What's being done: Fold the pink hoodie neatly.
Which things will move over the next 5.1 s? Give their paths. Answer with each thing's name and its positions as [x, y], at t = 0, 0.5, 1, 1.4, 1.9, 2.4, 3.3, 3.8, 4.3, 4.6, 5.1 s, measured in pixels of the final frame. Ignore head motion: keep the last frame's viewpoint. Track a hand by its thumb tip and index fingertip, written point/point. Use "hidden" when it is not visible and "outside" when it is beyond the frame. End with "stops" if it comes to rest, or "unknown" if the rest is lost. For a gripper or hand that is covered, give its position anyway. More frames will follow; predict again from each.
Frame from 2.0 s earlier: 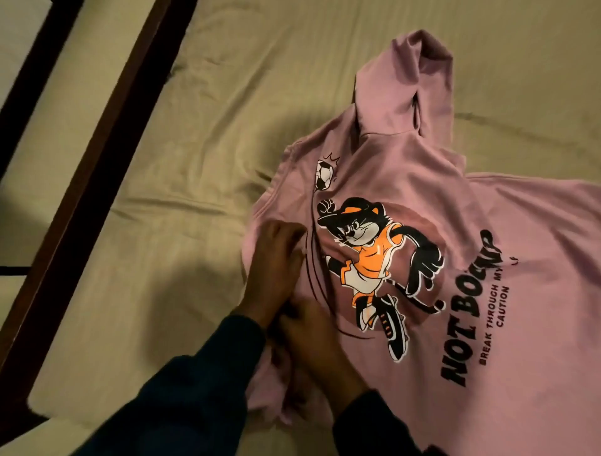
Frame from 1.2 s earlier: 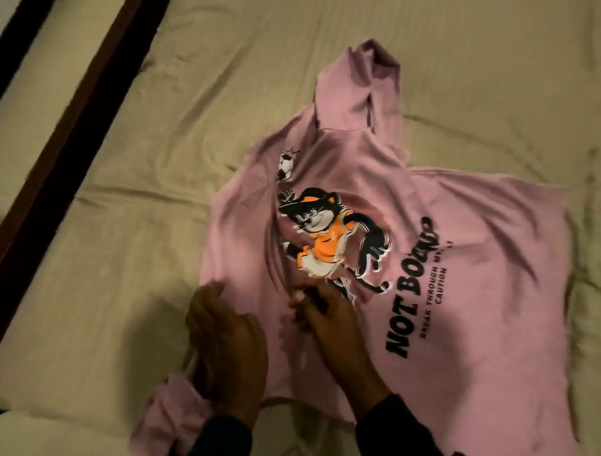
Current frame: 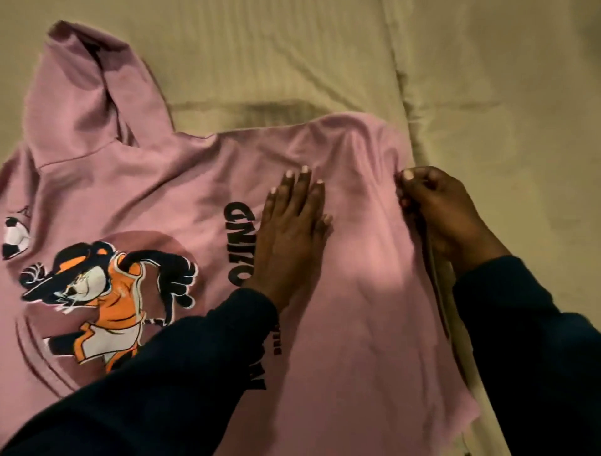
pink hoodie with cartoon print: [202, 287] [209, 287] [212, 294] [217, 299] [231, 308] [237, 308] [287, 321] [290, 303] [295, 307] [278, 306] [221, 304]
left hand: [325, 215]/[318, 179] [339, 226]/[318, 179] [351, 270]/[332, 225] [370, 299]/[359, 255] [369, 298]/[360, 255] [431, 302]/[400, 241] [467, 212]/[422, 141] [407, 150]/[379, 149] [424, 145]/[403, 120] [402, 182]/[399, 162] [70, 366]/[68, 347]
right hand: [402, 177]/[398, 178] [402, 127]/[416, 126] [373, 271]/[393, 240] [418, 305]/[431, 294] [406, 341]/[399, 315] [359, 410]/[369, 376] [464, 429]/[473, 405] [460, 448]/[464, 414] [486, 425]/[490, 397] [456, 411]/[452, 389] [198, 342]/[189, 331]

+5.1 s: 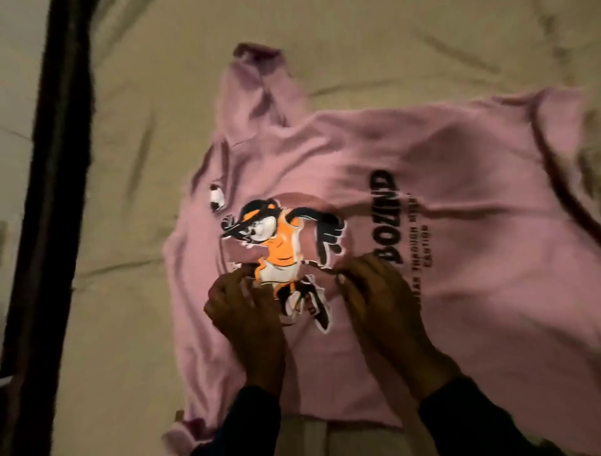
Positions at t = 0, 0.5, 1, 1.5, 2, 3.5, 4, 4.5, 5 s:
pink hoodie with cartoon print: [362, 249] [320, 232] [273, 240] [285, 258] [302, 263] [331, 264] [330, 253] [329, 240] [332, 226]
left hand: [253, 284]/[250, 271] [173, 262]/[169, 265] [135, 293]/[137, 296] [204, 399]/[191, 410] [192, 424]/[186, 416] [292, 409]/[306, 405] unknown
right hand: [343, 277]/[335, 269] [207, 178]/[200, 171] [172, 185]/[159, 177] [202, 380]/[210, 379] [256, 420]/[258, 426] [479, 420]/[464, 406] unknown

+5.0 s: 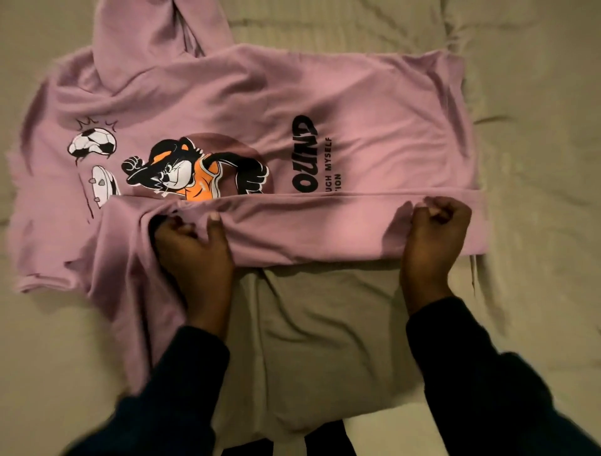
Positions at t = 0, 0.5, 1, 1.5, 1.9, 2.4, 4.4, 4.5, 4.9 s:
pink hoodie with cartoon print: [258, 169] [257, 167] [265, 163] [263, 158] [266, 161] [266, 161] hidden [223, 159] [239, 157]
left hand: [209, 214]/[195, 232] [200, 246]/[200, 251] [307, 213]/[306, 191] [295, 173]/[288, 160] [300, 222]/[296, 187] [300, 220]/[287, 185] unknown
right hand: [421, 210]/[435, 202] [416, 244]/[425, 255] [401, 216]/[397, 193] [482, 172]/[487, 157] [384, 214]/[392, 182] [461, 219]/[481, 196] unknown

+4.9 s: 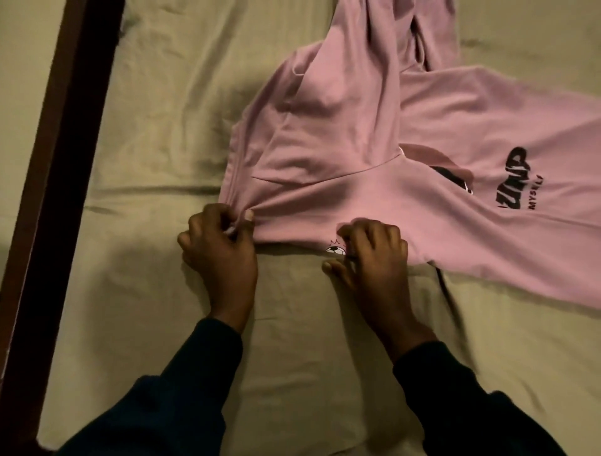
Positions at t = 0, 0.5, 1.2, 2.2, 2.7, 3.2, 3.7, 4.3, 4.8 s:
pink hoodie with cartoon print: [465, 179] [465, 183] [449, 185] [453, 179] [453, 179] [453, 179] [449, 180] [458, 164] [460, 172]
left hand: [247, 213]/[232, 215] [334, 238]/[328, 205] [410, 243]/[412, 199] [501, 242]/[500, 202] [492, 240]/[493, 201] [418, 230]/[423, 193] [361, 207]/[347, 157] [361, 207]/[350, 156] [348, 183]/[342, 173]
right hand: [328, 265]/[341, 236] [436, 251]/[436, 227] [563, 254]/[568, 234] outside outside [510, 230]/[534, 202] [371, 41]/[386, 38] outside [547, 152]/[523, 133]

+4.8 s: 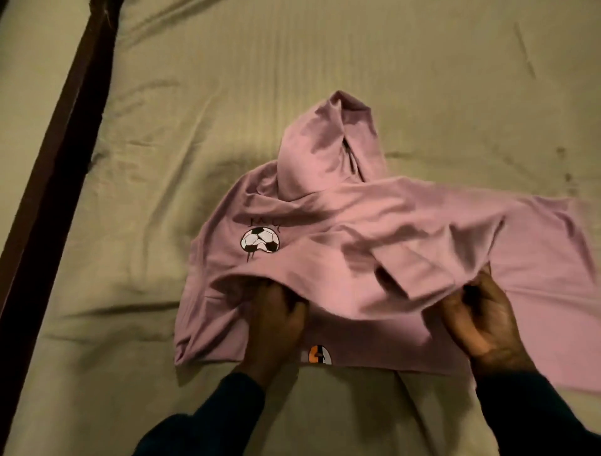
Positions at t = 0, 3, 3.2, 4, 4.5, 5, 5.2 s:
pink hoodie with cartoon print: [399, 268] [394, 264] [401, 266] [420, 270] stops
right hand: [460, 260]/[444, 233] [591, 325]/[585, 325] [584, 328]/[598, 327] [483, 319]/[493, 287] [585, 338]/outside [532, 301]/[528, 277] [463, 261]/[456, 243]

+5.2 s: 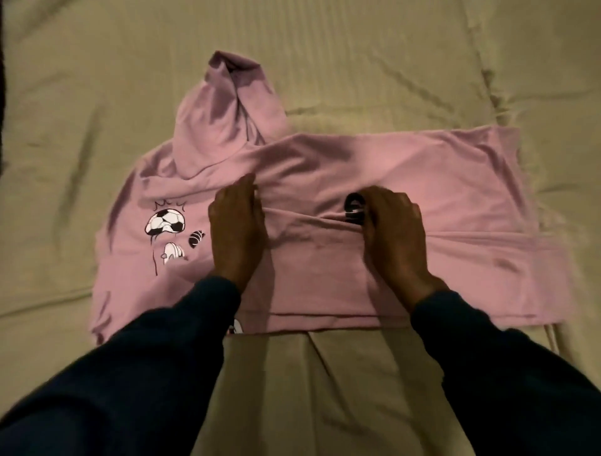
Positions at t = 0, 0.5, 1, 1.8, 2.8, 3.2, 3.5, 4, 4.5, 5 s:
pink hoodie with cartoon print: [319, 228] [312, 228] [308, 229] [306, 226] [309, 230] [314, 230] [316, 228] [318, 237] [310, 260] [308, 257]
left hand: [251, 194]/[249, 179] [240, 139]/[253, 128] [253, 167]/[243, 157] [247, 182]/[252, 156] [268, 149]/[270, 135] [314, 137]/[312, 134] [339, 149]/[334, 136] [328, 173]/[336, 162] [322, 252]/[331, 241] [357, 182]/[347, 183]
right hand: [369, 214]/[362, 196] [348, 157]/[344, 147] [276, 130]/[295, 139] [320, 91]/[309, 91] [449, 159]/[443, 145] [477, 146]/[487, 129] [498, 136]/[503, 125] [500, 156]/[487, 133] [531, 250]/[529, 235] [483, 183]/[473, 183]

